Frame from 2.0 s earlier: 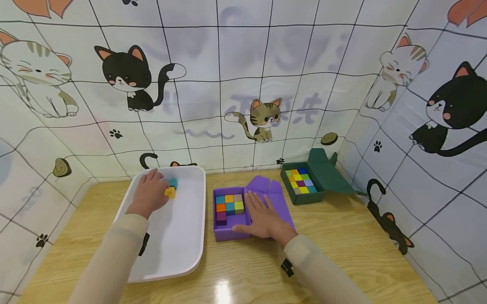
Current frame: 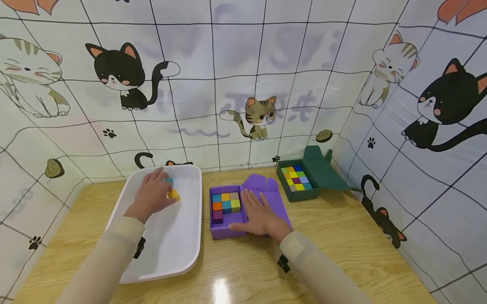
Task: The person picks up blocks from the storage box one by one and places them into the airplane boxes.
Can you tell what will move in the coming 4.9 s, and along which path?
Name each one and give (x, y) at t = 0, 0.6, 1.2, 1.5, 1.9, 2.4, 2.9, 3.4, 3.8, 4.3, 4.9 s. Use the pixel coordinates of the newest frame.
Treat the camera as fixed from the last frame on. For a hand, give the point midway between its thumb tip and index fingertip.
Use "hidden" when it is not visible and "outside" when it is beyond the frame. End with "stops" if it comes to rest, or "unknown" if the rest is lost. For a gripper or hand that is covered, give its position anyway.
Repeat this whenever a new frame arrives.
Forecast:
light orange block: (174, 195) (189, 194) (219, 200) (226, 207) (227, 210) stops
left hand: (175, 198) (191, 197) (223, 202) (229, 208) (230, 212) (231, 211) (231, 210) (208, 190) (164, 189) (153, 196) (152, 195)

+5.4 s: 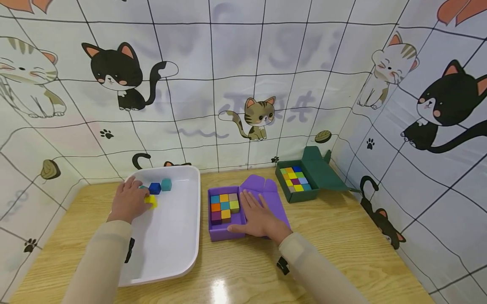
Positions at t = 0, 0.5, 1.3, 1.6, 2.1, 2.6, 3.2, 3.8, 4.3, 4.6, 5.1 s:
yellow block: (152, 201) (151, 204) (176, 196) (193, 197) (219, 199) (233, 206) (235, 210) stops
left hand: (151, 201) (150, 205) (176, 198) (195, 199) (221, 201) (236, 208) (237, 213) (239, 208) (225, 201) (203, 193) (171, 190)

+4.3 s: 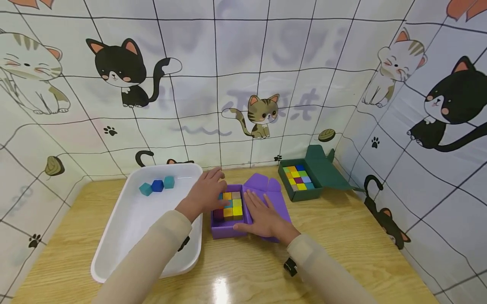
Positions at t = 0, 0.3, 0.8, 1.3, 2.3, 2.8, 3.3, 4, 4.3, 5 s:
teal block: (169, 182) (169, 182) (169, 182) (169, 182) (172, 192) (179, 194) (197, 194) (218, 208) (221, 215) (219, 219)
left hand: (228, 200) (206, 191) (174, 188) (169, 186) (173, 192) (181, 195) (202, 194) (223, 208) (225, 216) (220, 221)

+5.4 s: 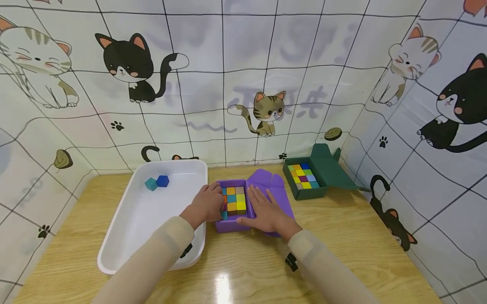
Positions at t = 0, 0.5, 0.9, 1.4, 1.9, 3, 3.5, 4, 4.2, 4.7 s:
dark blue block: (163, 181) (163, 181) (163, 181) (163, 181) (163, 181) (167, 194) (183, 190) (219, 188) (226, 195) (232, 209)
left hand: (223, 216) (209, 193) (171, 186) (165, 183) (162, 182) (167, 195) (184, 191) (219, 189) (229, 196) (235, 210)

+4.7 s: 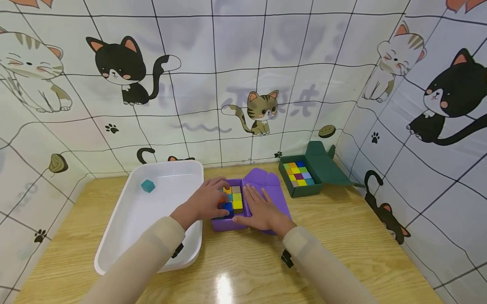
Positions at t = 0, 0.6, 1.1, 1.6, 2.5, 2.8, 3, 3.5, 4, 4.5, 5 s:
teal block: (148, 186) (148, 186) (148, 186) (148, 186) (148, 186) (148, 186) (148, 186) (152, 184) (161, 189) (169, 196) (178, 188)
left hand: (231, 209) (230, 214) (230, 215) (208, 196) (161, 194) (153, 194) (151, 192) (150, 189) (161, 189) (170, 196) (179, 189)

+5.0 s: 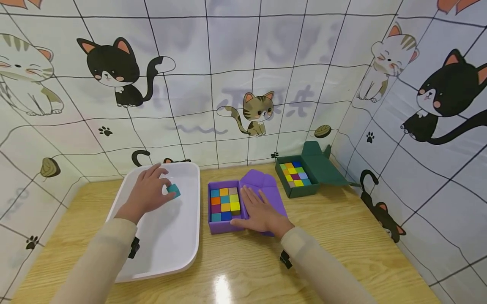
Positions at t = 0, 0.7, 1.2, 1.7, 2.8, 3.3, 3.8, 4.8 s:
teal block: (174, 191) (218, 195) (228, 203) (236, 210) (236, 214) (236, 217) stops
left hand: (175, 192) (220, 195) (236, 206) (238, 212) (235, 215) (205, 202) (137, 211) (119, 214)

